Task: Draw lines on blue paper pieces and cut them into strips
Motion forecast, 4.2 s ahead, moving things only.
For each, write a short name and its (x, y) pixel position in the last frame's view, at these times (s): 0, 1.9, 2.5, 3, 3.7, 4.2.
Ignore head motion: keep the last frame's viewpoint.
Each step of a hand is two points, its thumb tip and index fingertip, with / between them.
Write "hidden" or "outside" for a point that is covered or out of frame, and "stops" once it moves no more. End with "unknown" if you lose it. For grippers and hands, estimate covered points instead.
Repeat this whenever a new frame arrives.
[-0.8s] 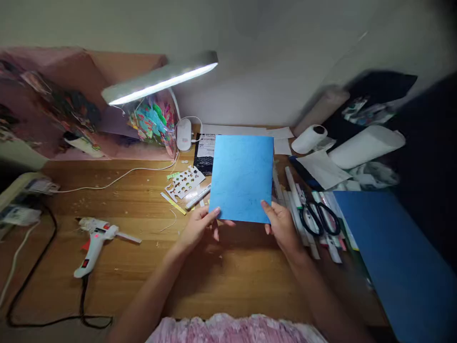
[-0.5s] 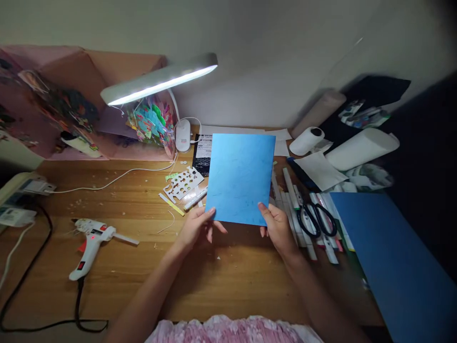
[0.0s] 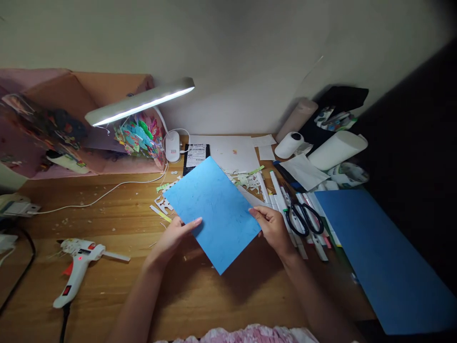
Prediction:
blue paper sheet: (214, 213) (273, 264) (229, 270) (217, 280) (201, 284) (208, 264)
left hand: (201, 217)/(203, 213) (93, 276)/(99, 256) (203, 230)/(207, 227) (186, 239)/(191, 234) (154, 253)/(158, 246) (173, 238)/(170, 231)
right hand: (249, 209)/(248, 216) (314, 258)/(307, 265) (220, 226)/(217, 229) (215, 236)/(216, 239) (245, 234)/(249, 238) (240, 231)/(233, 234)

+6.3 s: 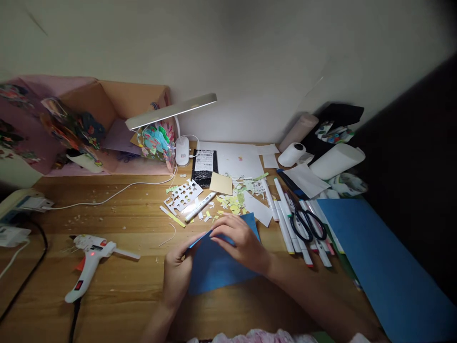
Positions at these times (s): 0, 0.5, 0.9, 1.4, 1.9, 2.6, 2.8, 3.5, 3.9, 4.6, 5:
blue paper sheet: (223, 257) (218, 266) (216, 272) (211, 269) (205, 256) (213, 267) (227, 266) (259, 255) (222, 256) (223, 268) (217, 288)
left hand: (199, 245)/(203, 236) (195, 250)/(198, 239) (193, 260)/(197, 250) (181, 260)/(182, 250) (172, 250)/(171, 247) (186, 236)/(186, 239) (194, 241)/(194, 246) (179, 239)/(179, 243) (197, 235)/(200, 236) (197, 257)/(203, 255) (174, 284)/(178, 281)
right hand: (216, 237)/(212, 236) (205, 234)/(207, 237) (217, 238)/(218, 240) (251, 228)/(254, 232) (273, 238)/(251, 222) (239, 246)/(238, 251) (247, 237)/(239, 242) (279, 219)/(271, 220) (253, 230)/(252, 213) (238, 243)/(236, 249) (276, 247)/(278, 254)

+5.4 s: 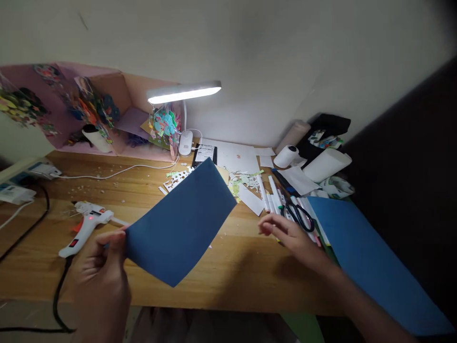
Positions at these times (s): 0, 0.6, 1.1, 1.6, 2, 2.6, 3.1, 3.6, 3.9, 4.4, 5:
blue paper sheet: (213, 236) (224, 229) (231, 259) (210, 256) (218, 257) (220, 262) (219, 265) (215, 245) (215, 246) (217, 250) (208, 234)
right hand: (265, 224)/(259, 225) (248, 232)/(250, 234) (238, 263)/(234, 267) (245, 234)/(244, 237) (255, 236)/(266, 241) (254, 224)/(264, 238) (256, 233)/(263, 250) (254, 211)/(260, 224) (249, 214)/(254, 223) (253, 223)/(255, 230) (248, 225)/(246, 222)

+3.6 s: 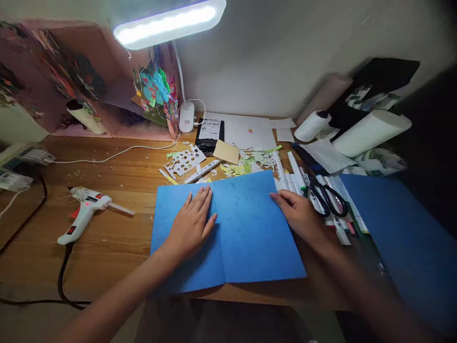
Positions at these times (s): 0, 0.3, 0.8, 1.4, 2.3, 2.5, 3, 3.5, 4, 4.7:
blue paper sheet: (223, 233) (223, 234) (225, 237) (215, 220) (244, 228) (257, 227) (290, 230) (258, 194) (254, 186) (236, 205)
left hand: (216, 214)/(214, 192) (212, 214)/(212, 192) (213, 214)/(212, 192) (208, 223)/(211, 200) (213, 223)/(210, 200) (214, 224)/(211, 200) (214, 223)/(211, 199) (214, 203)/(219, 194) (215, 172)/(222, 177) (233, 198)/(232, 206)
right hand: (270, 195)/(277, 209) (264, 198)/(269, 208) (269, 209)/(271, 215) (263, 210)/(259, 207) (274, 242)/(269, 233) (278, 244)/(273, 235) (308, 251)/(302, 237) (281, 216)/(272, 203) (279, 190)/(271, 192) (249, 216)/(252, 192)

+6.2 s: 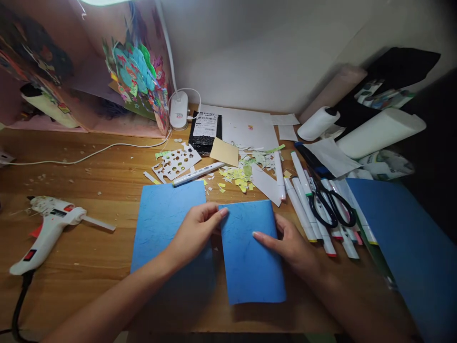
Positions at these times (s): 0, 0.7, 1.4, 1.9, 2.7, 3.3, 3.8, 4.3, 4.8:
blue paper sheet: (251, 252) (249, 259) (251, 269) (258, 267) (250, 242) (251, 237) (253, 225) (248, 215) (244, 205)
left hand: (233, 209)/(222, 226) (231, 211)/(219, 229) (233, 215)/(224, 230) (244, 219)/(236, 235) (239, 222)/(224, 238) (240, 218)/(233, 233) (244, 229)/(241, 246) (240, 222)/(230, 241) (236, 215)/(225, 230)
right hand: (253, 231)/(250, 215) (262, 218)/(250, 213) (278, 211)/(287, 234) (283, 213)/(296, 237) (271, 212)/(275, 228) (265, 218)/(269, 231) (269, 213)/(268, 223) (263, 219)/(268, 236) (260, 217)/(263, 241)

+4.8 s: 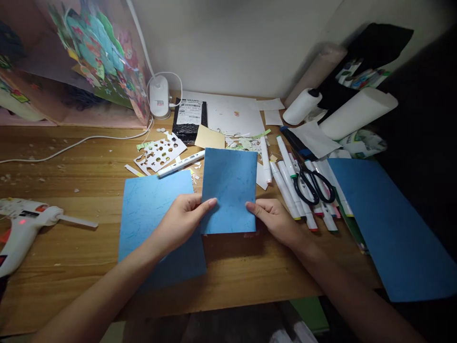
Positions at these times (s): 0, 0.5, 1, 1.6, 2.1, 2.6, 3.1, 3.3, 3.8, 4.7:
blue paper sheet: (229, 191) (223, 182) (225, 181) (227, 203) (239, 295) outside (267, 311) (235, 275) (236, 246) (223, 221)
left hand: (221, 200)/(211, 216) (214, 195)/(195, 214) (228, 205)/(226, 215) (249, 272)/(254, 304) (238, 256)/(242, 265) (222, 327)/outside (150, 322)/(148, 324) (179, 260)/(189, 239) (217, 215)/(225, 215) (209, 200)/(209, 202)
right hand: (245, 201)/(249, 223) (243, 208)/(255, 235) (248, 204)/(262, 233) (257, 192)/(262, 209) (245, 269)/(269, 274) (246, 331)/(271, 341) (303, 299)/(318, 318) (265, 249)/(274, 259) (232, 211)/(230, 215) (247, 199)/(242, 192)

